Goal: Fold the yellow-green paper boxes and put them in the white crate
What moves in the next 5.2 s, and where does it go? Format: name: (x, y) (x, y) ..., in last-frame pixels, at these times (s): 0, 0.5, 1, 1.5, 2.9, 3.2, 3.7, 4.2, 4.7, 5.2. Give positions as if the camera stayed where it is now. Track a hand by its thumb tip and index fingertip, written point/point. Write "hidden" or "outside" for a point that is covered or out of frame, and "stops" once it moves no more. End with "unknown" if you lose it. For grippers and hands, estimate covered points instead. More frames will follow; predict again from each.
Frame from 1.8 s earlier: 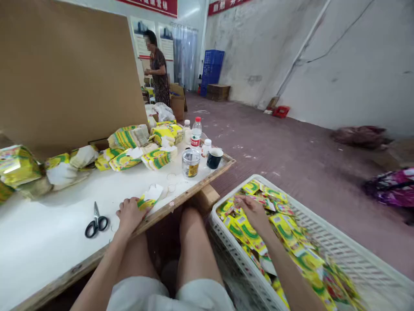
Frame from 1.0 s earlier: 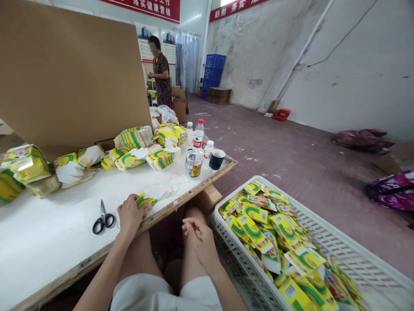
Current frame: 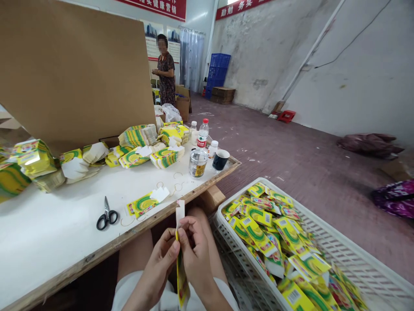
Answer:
yellow-green paper box: (180, 255) (161, 252) (156, 271) (161, 253) (178, 257) (179, 251) (190, 252) hidden hidden hidden
yellow-green paper box: (146, 203) (146, 203) (146, 203) (146, 203) (146, 203) (146, 203) (146, 203) (149, 199) (163, 228) (169, 254)
left hand: (179, 240)/(182, 237) (159, 227)/(170, 224) (154, 250)/(163, 247) (152, 240)/(164, 232) (174, 253)/(174, 226) (174, 247)/(175, 223) (189, 249)/(186, 224) (145, 207)/(139, 199) (162, 226)/(166, 220) (175, 240)/(185, 242)
right hand: (181, 228)/(179, 224) (167, 249)/(169, 223) (162, 250)/(164, 254) (170, 243)/(168, 231) (190, 234)/(182, 225) (185, 233)/(185, 221) (191, 229)/(189, 220) (259, 243)/(262, 236) (171, 229)/(172, 212) (177, 234)/(178, 231)

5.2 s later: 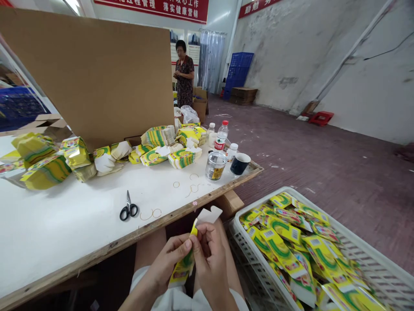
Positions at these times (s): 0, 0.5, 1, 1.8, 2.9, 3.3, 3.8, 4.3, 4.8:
yellow-green paper box: (188, 255) (195, 245) (197, 257) (209, 266) hidden hidden hidden hidden hidden
bundle of flat yellow-green boxes: (183, 158) (183, 158) (183, 158) (183, 158) (183, 158) (183, 158) (186, 164) (170, 191) (171, 192)
left hand: (193, 242)/(203, 245) (193, 238)/(189, 225) (194, 252)/(192, 225) (208, 256)/(210, 235) (174, 174)/(170, 170) (168, 161)/(169, 159) (180, 165)/(183, 167) (170, 202)/(174, 202) (137, 207)/(127, 200)
right hand: (194, 236)/(195, 233) (204, 235)/(201, 232) (201, 244)/(200, 230) (216, 248)/(212, 232) unknown

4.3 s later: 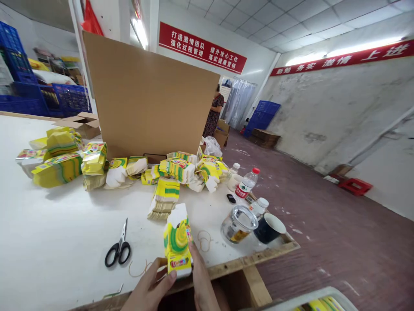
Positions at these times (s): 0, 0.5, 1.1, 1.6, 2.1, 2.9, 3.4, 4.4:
black-handled scissors: (120, 247) (123, 243) (171, 275) (188, 283) (171, 279) (179, 255) (163, 270) (91, 264)
left hand: (175, 267)/(178, 264) (130, 247)/(122, 230) (165, 307)/(163, 270) (173, 235)/(177, 234) (172, 224)/(172, 230) (154, 209)/(153, 205) (161, 277)/(167, 255) (174, 279)/(184, 249)
right hand: (191, 240)/(184, 233) (193, 246)/(191, 236) (166, 286)/(163, 281) (187, 292)/(173, 295) (180, 277)/(161, 296) (171, 258)/(171, 256) (168, 278)/(164, 269) (199, 278)/(190, 284)

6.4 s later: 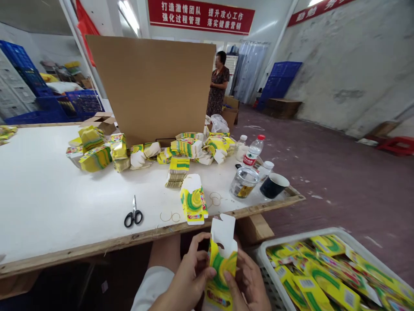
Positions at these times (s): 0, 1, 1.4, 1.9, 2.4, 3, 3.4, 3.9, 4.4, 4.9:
yellow-green paper box: (221, 266) (224, 288) (223, 290) hidden hidden hidden hidden hidden hidden hidden
yellow-green paper box: hidden hidden hidden (197, 196) (194, 197) (235, 292) (234, 296) (233, 299) (239, 289) (233, 294)
left hand: (219, 268)/(211, 235) (223, 284)/(224, 256) (225, 285)/(224, 254) (206, 224)/(201, 198) (192, 221)/(192, 207) (225, 289)/(231, 266) (233, 289)/(237, 272) (234, 296)/(241, 280) (235, 298)/(239, 279) (235, 299)/(239, 277)
right hand: (230, 271)/(231, 249) (239, 278)/(230, 260) (228, 272)/(230, 261) outside (248, 269)/(241, 263) (253, 295)/(251, 286) (245, 294)/(259, 278) (244, 301)/(253, 276) (240, 300)/(236, 294) (239, 308)/(239, 296)

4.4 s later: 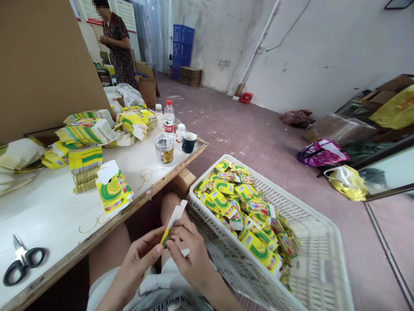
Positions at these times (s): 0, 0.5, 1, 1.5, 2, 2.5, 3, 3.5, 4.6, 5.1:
yellow-green paper box: (168, 235) (164, 242) (171, 237) (178, 256) (180, 251) (180, 248) (294, 218) hidden hidden hidden
white plastic crate: (264, 226) (264, 226) (264, 226) (264, 226) (264, 226) (264, 226) (264, 226) (265, 226) (270, 212) (270, 200)
left hand: (164, 245)/(170, 227) (164, 245)/(169, 225) (171, 233)/(171, 219) (175, 250)/(175, 218) (177, 243)/(181, 222) (178, 240)/(177, 221) (204, 229)/(194, 210) (223, 215)/(222, 210) (239, 192)/(235, 194) (229, 175)/(226, 178)
right hand: (169, 242)/(166, 240) (171, 247)/(168, 240) (176, 229)/(176, 235) (186, 229)/(184, 239) (185, 231)/(180, 222) (187, 228)/(182, 222) (287, 217)/(293, 212) (334, 279)/(332, 281) (335, 273)/(335, 277) unknown

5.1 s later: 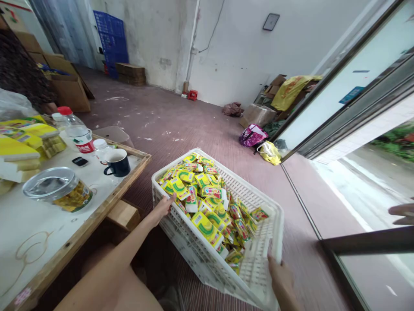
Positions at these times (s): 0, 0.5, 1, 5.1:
white plastic crate: (217, 220) (203, 212) (199, 205) hidden
left hand: (177, 192)/(176, 194) (166, 169)/(164, 169) (178, 264)/(186, 264) unknown

